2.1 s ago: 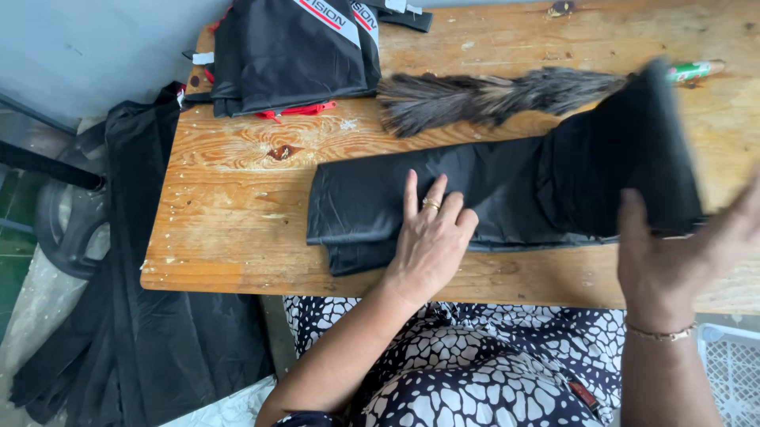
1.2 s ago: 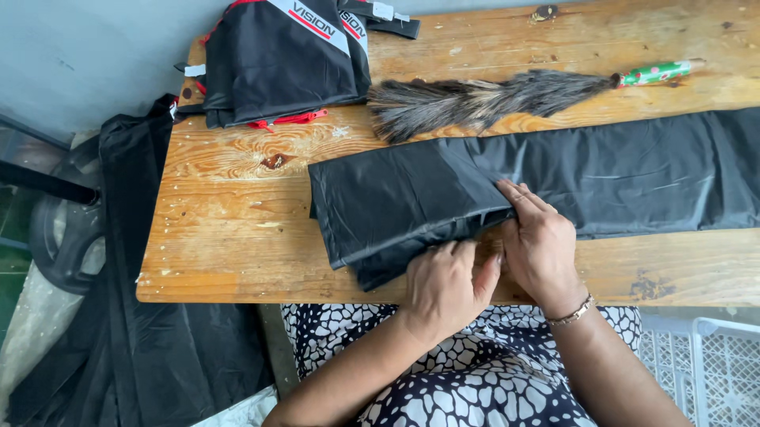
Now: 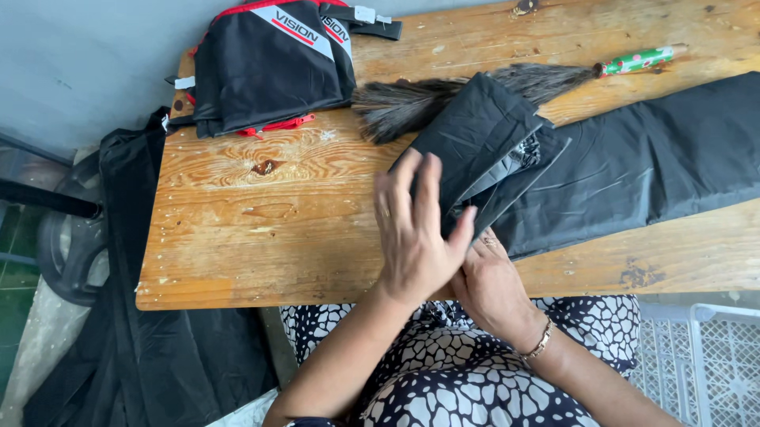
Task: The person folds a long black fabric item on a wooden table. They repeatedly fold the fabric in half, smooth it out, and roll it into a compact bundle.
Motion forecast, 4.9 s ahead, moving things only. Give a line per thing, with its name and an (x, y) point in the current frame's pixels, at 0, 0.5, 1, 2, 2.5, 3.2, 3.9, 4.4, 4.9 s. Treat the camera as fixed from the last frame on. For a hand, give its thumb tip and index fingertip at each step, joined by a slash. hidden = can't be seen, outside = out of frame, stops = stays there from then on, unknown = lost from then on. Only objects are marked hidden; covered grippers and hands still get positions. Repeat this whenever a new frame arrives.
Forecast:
long black fabric with red trim: (558, 172) (566, 176) (567, 170) (553, 182) (554, 183) (548, 186) (560, 180) (564, 176) (572, 174)
left hand: (474, 206)/(438, 158) (501, 256)/(462, 171) (440, 219)/(464, 189) (488, 211)/(493, 165) (481, 217)/(486, 173) (411, 202)/(374, 175) (419, 197)/(396, 181) (446, 187)/(387, 151) (422, 216)/(431, 132)
right hand: (450, 266)/(450, 243) (410, 290)/(436, 277) (535, 193)/(576, 151) (514, 196)/(547, 138) (474, 215)/(491, 171) (454, 230)/(481, 179) (449, 206)/(474, 153) (438, 255)/(452, 193) (474, 258)/(455, 218)

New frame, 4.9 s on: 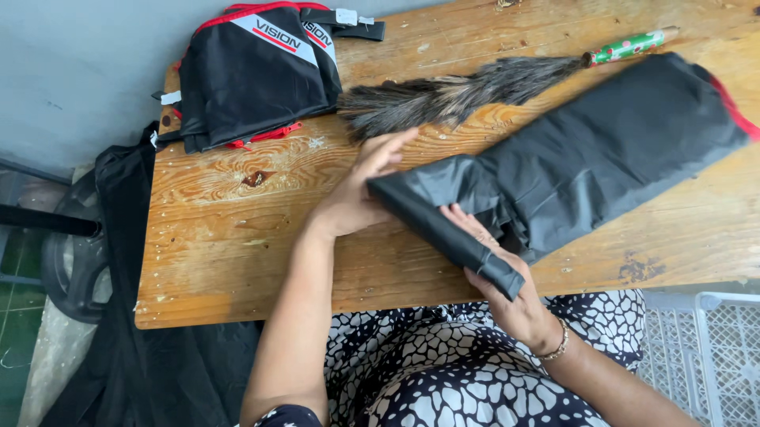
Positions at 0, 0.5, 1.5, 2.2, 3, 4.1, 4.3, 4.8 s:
long black fabric with red trim: (558, 172) (555, 169) (580, 165) (576, 161) (533, 167) (528, 174) stops
left hand: (411, 221)/(415, 136) (427, 195)/(434, 187) (492, 154)/(457, 147) (479, 154)/(438, 176) (431, 150)/(402, 155) (474, 220)/(443, 155) (480, 216)/(462, 160) (429, 172)/(385, 122)
right hand: (463, 263)/(442, 223) (453, 275)/(477, 240) (517, 217)/(514, 202) (506, 248)/(514, 265) (415, 223)/(432, 159) (492, 157)/(498, 116) (486, 163)/(497, 124) (465, 175)/(464, 198)

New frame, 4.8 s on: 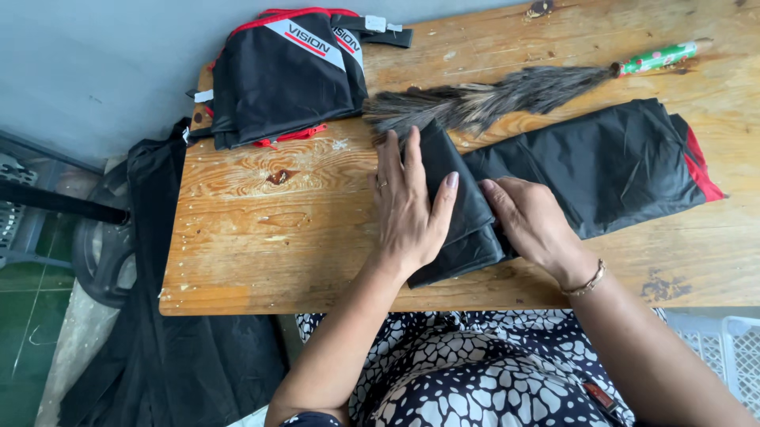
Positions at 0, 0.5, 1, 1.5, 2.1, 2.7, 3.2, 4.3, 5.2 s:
long black fabric with red trim: (552, 186) (547, 189) (528, 205) (534, 204) (528, 207) (524, 206) (527, 203) (514, 202) (542, 196)
left hand: (453, 178)/(412, 127) (443, 177)/(389, 126) (477, 196)/(439, 144) (470, 198)/(456, 145) (484, 199)/(451, 147) (485, 201)/(450, 148) (484, 201)/(448, 147) (489, 212)/(517, 165) (491, 213)/(544, 166)
right hand: (487, 183)/(485, 205) (438, 259)/(418, 221) (408, 284)/(420, 281) (448, 224)/(448, 173) (516, 193)/(564, 138) (569, 177)/(595, 136) (620, 166)/(690, 193) (597, 191)/(599, 134) (662, 212)/(637, 154)

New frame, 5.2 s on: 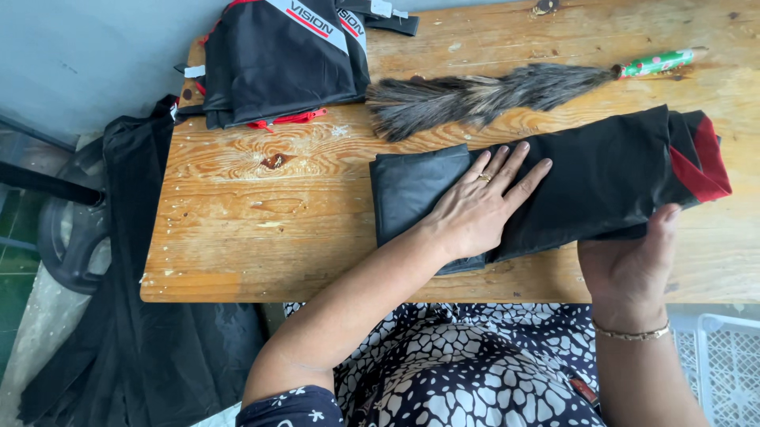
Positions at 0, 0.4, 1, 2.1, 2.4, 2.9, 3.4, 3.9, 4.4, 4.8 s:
long black fabric with red trim: (546, 192) (543, 200) (544, 196) (482, 208) (468, 209) (465, 207) (465, 205) (457, 202) (455, 201) (452, 199)
left hand: (491, 208)/(547, 163) (493, 209)/(549, 167) (498, 216)/(557, 184) (518, 198)/(540, 183) (508, 134)/(511, 130) (521, 215)/(511, 142) (531, 216)/(482, 122) (526, 137)/(506, 129) (488, 143)/(492, 119) (485, 144)/(491, 125)
right hand: (671, 212)/(642, 155) (575, 252)/(580, 226) (651, 210)/(632, 212) (529, 217)/(535, 181) (535, 241)/(515, 182) (535, 241)/(518, 190) (537, 220)/(545, 169) (528, 229)/(509, 173) (542, 245)/(525, 186) (519, 260)/(510, 187)

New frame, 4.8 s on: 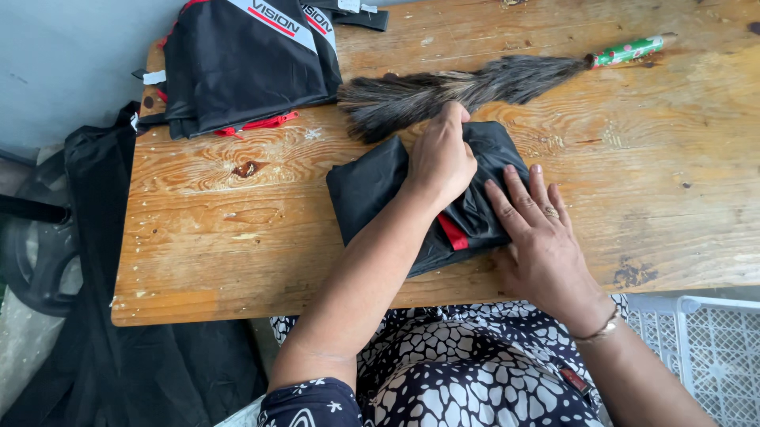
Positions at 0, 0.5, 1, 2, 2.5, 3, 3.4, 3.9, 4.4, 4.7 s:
long black fabric with red trim: (430, 198) (428, 198) (433, 196) (449, 207) (439, 205) (438, 210) (443, 207) (439, 206) (448, 201) (446, 200)
left hand: (460, 140)/(466, 120) (455, 132)/(450, 113) (449, 138)/(449, 105) (484, 161)/(485, 123) (475, 118)/(474, 83) (410, 129)/(389, 97) (475, 195)/(465, 140) (467, 198)/(458, 156) (454, 197)/(450, 153) (455, 197)/(449, 152)
right hand: (500, 257)/(487, 184) (459, 196)/(463, 138) (496, 134)/(487, 102) (486, 130)/(507, 124) (458, 219)/(467, 158) (461, 222)/(461, 164) (459, 214)/(457, 160) (492, 214)/(531, 150) (498, 225)/(533, 202) (469, 199)/(493, 171)

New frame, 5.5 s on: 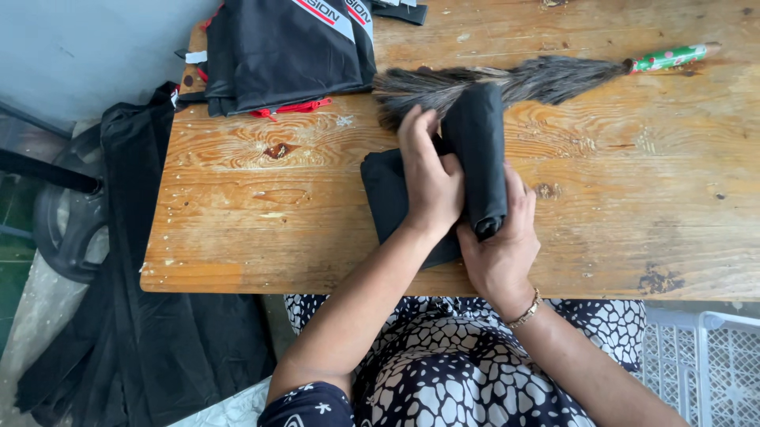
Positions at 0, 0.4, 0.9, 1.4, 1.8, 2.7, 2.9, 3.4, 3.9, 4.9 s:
long black fabric with red trim: (451, 184) (445, 184) (452, 176) (451, 178) (448, 184) (458, 191) (468, 166) (505, 215) (496, 215) (501, 223)
left hand: (440, 159)/(430, 112) (436, 211)/(421, 157) (459, 212)/(436, 129) (429, 167)/(396, 161) (429, 138)/(421, 143) (469, 183)/(414, 132) (470, 189)/(415, 101) (503, 259)/(466, 151) (481, 279)/(452, 177) (483, 253)/(460, 183)
right hand: (463, 221)/(505, 162) (468, 228)/(493, 162) (480, 221)/(449, 188) (485, 224)/(454, 194) (475, 242)/(444, 214) (455, 262)/(429, 234) (446, 292)/(446, 245) (491, 295)/(512, 236) (428, 276)/(445, 262) (552, 231)/(524, 123)

